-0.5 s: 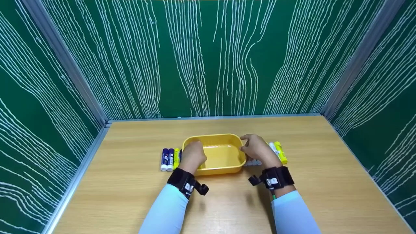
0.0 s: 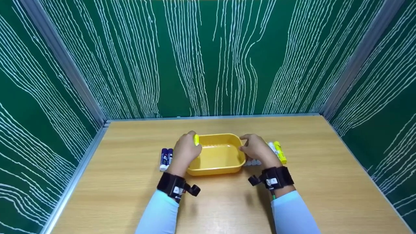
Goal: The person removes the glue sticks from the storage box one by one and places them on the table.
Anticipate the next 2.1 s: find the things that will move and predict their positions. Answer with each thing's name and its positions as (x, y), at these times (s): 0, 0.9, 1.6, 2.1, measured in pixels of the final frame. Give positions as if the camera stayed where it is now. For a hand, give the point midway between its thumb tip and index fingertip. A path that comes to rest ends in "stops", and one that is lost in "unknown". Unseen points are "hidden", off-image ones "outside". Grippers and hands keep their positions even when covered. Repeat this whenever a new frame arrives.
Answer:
yellow glue stick: (196, 140) (162, 137) (159, 151) hidden
left hand: (205, 137) (171, 133) (166, 149) unknown

